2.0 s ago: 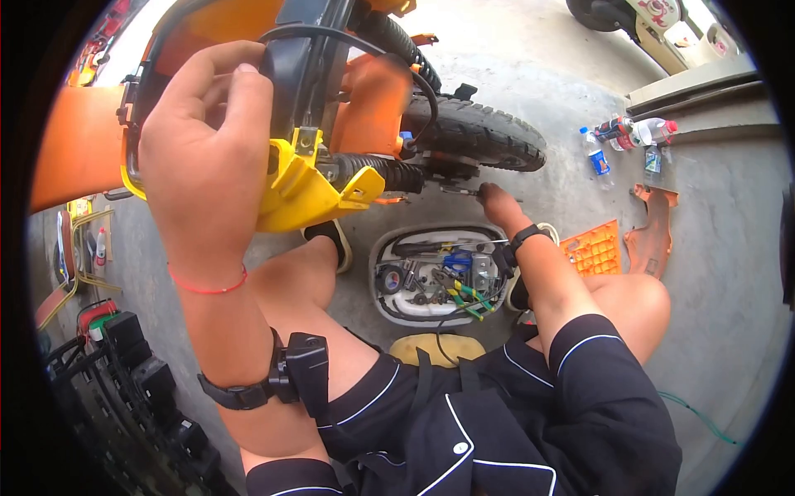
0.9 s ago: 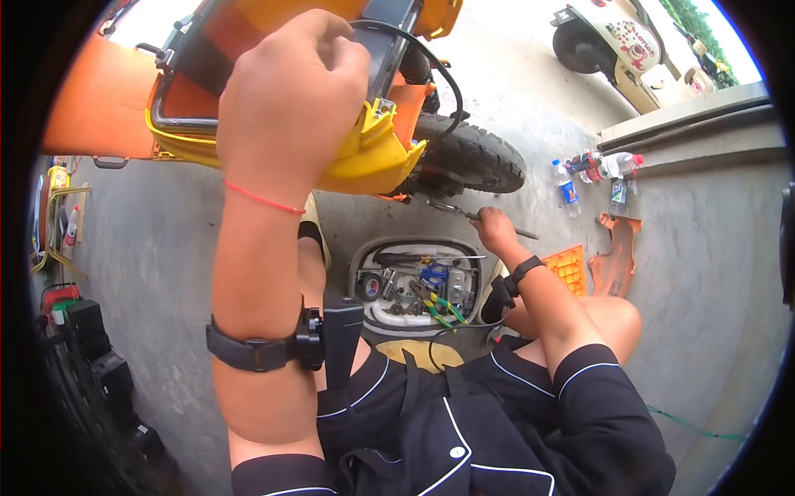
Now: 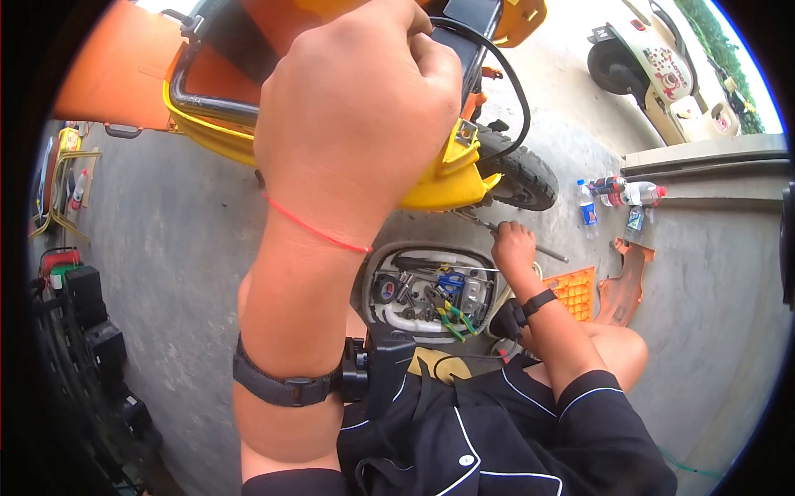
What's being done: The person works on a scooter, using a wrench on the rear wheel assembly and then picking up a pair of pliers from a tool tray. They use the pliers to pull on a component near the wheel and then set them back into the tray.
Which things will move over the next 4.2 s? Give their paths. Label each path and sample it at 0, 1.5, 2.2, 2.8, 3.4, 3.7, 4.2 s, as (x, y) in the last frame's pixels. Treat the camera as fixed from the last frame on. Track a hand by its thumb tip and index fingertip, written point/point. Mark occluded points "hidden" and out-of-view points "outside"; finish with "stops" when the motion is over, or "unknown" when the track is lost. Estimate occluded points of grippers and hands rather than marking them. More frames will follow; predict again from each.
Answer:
long-handled adjustable wrench: (503, 233) (478, 239) (433, 248) (403, 237) (434, 251) (487, 289) (503, 299)
left hand: (439, 45)/(421, 35) (429, 44)/(408, 29) (450, 68)/(425, 44) (448, 59)/(426, 41) (451, 57)/(428, 40) (447, 58)/(436, 35) (451, 65)/(431, 34)
right hand: (496, 233)/(504, 233) (476, 280)/(477, 263) (401, 277)/(408, 265) (358, 264)/(358, 259) (397, 291)/(395, 284) (475, 321)/(478, 296) (509, 318)/(511, 306)

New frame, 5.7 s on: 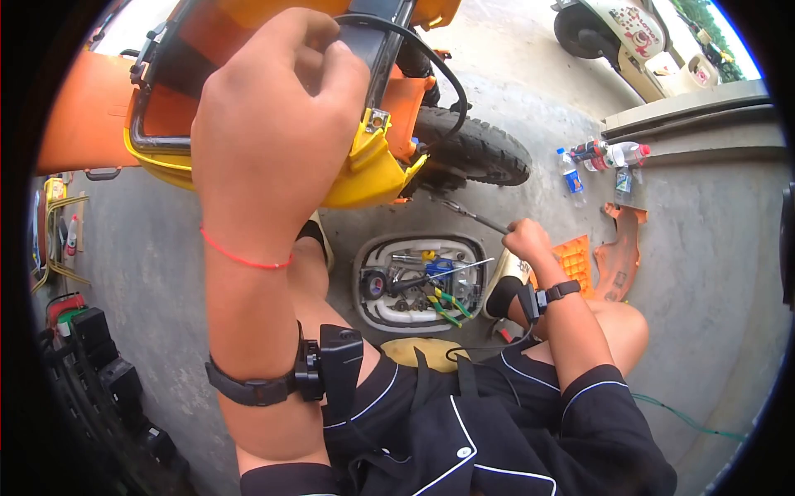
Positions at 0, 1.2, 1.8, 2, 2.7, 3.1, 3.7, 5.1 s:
long-handled adjustable wrench: (478, 218) (486, 213) (483, 213) (463, 211) (499, 211) (485, 208) (494, 215) (473, 213)
left hand: (338, 52)/(325, 38) (347, 49)/(333, 37) (331, 46)/(327, 24) (334, 45)/(329, 21) (335, 41)/(325, 21) (328, 48)/(318, 34) (325, 49)/(315, 40) (321, 41)/(308, 42)
right hand: (513, 241)/(509, 234) (514, 225)/(509, 221) (477, 213)/(477, 214) (463, 212)/(464, 212) (477, 212)/(480, 215) (462, 214)/(475, 210) (479, 218)/(489, 216) (464, 216)/(474, 215)

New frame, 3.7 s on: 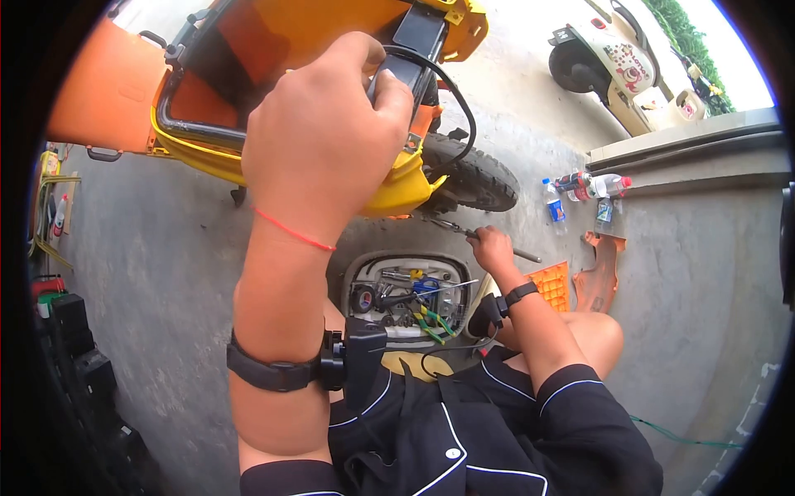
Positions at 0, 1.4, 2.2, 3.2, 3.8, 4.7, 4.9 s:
long-handled adjustable wrench: (482, 238) (462, 236) (475, 238) (468, 239) (466, 238) (455, 240) (460, 244)
right hand: (468, 240)/(477, 240) (454, 238)/(463, 238) (461, 237)/(468, 236) (443, 236)/(461, 239) (442, 234)/(463, 237) (451, 248)/(458, 241) (466, 263)/(468, 254)

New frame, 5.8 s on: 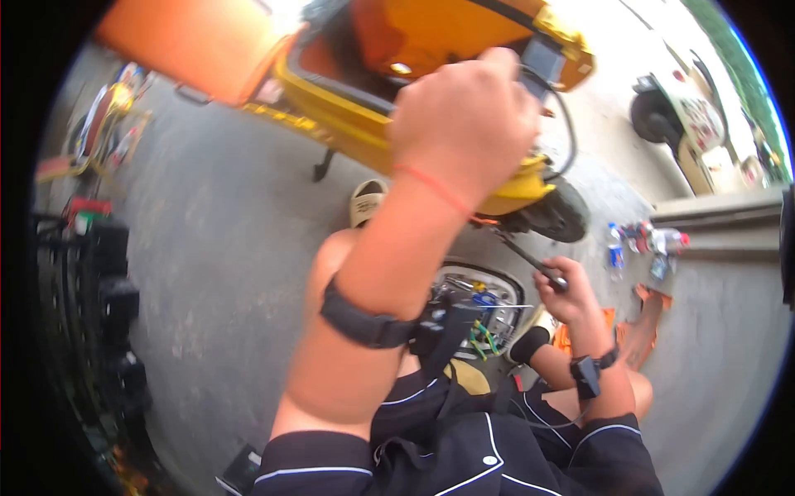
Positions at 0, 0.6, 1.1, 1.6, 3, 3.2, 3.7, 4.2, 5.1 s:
long-handled adjustable wrench: (529, 259) (470, 256) hidden hidden (506, 314) (541, 300) (538, 264) (533, 258) (527, 258)
right hand: (548, 262)/(540, 267) (450, 252)/(445, 250) (415, 198)/(402, 194) (401, 171)/(387, 163) (490, 319)/(494, 306) (515, 296)/(516, 287) (528, 262)/(528, 256) (521, 258)/(524, 254) (516, 257)/(519, 252)

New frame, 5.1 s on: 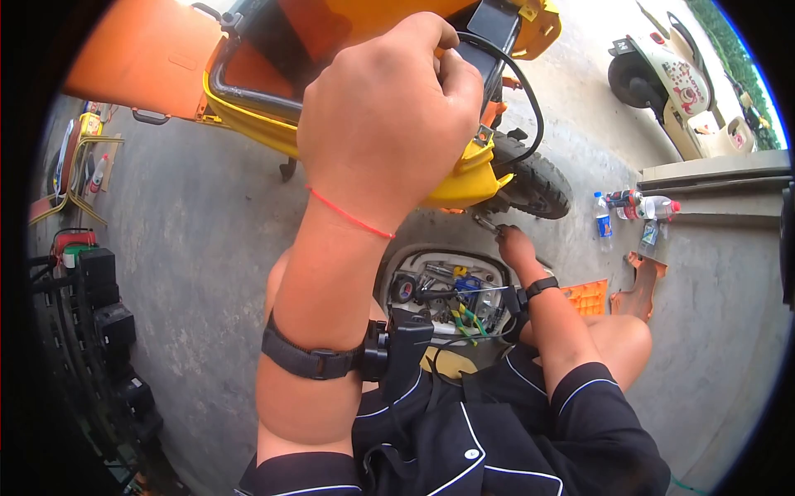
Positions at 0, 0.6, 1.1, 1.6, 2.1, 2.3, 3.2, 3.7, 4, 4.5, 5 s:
long-handled adjustable wrench: (508, 238) (508, 234) (504, 230) (498, 223) (509, 231) (507, 234) (512, 238) (522, 239) (522, 239) (503, 245) (438, 243)
left hand: (449, 60)/(435, 45) (463, 60)/(453, 48) (463, 60)/(453, 49) (458, 55)/(444, 48) (466, 53)/(446, 43) (467, 53)/(446, 46) (460, 63)/(447, 51) stops
right hand: (497, 238)/(500, 232) (496, 233)/(497, 226) (490, 230)/(491, 222) (488, 225)/(488, 216) (495, 231)/(496, 224) (497, 234)/(499, 229) (532, 258)/(539, 255) (543, 261)/(556, 253) (548, 267)/(564, 248) (508, 257)/(529, 236) (437, 260)/(432, 256)

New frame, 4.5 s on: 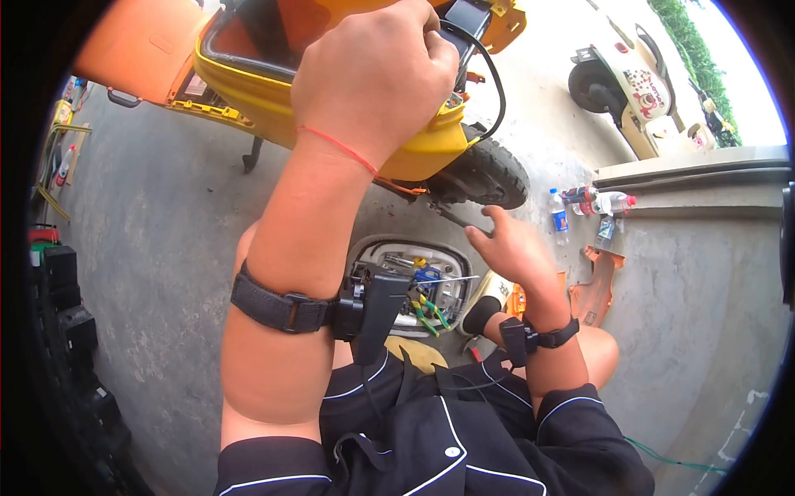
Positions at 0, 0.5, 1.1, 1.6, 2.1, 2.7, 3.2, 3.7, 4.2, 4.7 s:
long-handled adjustable wrench: (466, 224) (400, 229) (376, 217) (400, 225) (424, 233) (464, 248) (463, 236) (470, 232) (468, 232) (462, 226)
left hand: (442, 40)/(429, 31) (440, 39)/(426, 30) (434, 37)/(430, 32) (424, 30)/(425, 28) (439, 36)/(429, 30) (443, 40)/(428, 30) (446, 35)/(429, 24) (443, 40)/(431, 28) (443, 41)/(431, 29) (446, 35)/(432, 26)
right hand: (472, 234)/(491, 217) (400, 244)/(393, 242) (354, 218)/(355, 215) (342, 201)/(345, 199) (420, 243)/(417, 238) (480, 266)/(478, 256) (478, 256)/(477, 249) (487, 250)/(486, 241) (483, 247)/(480, 239) (465, 230)/(461, 225)

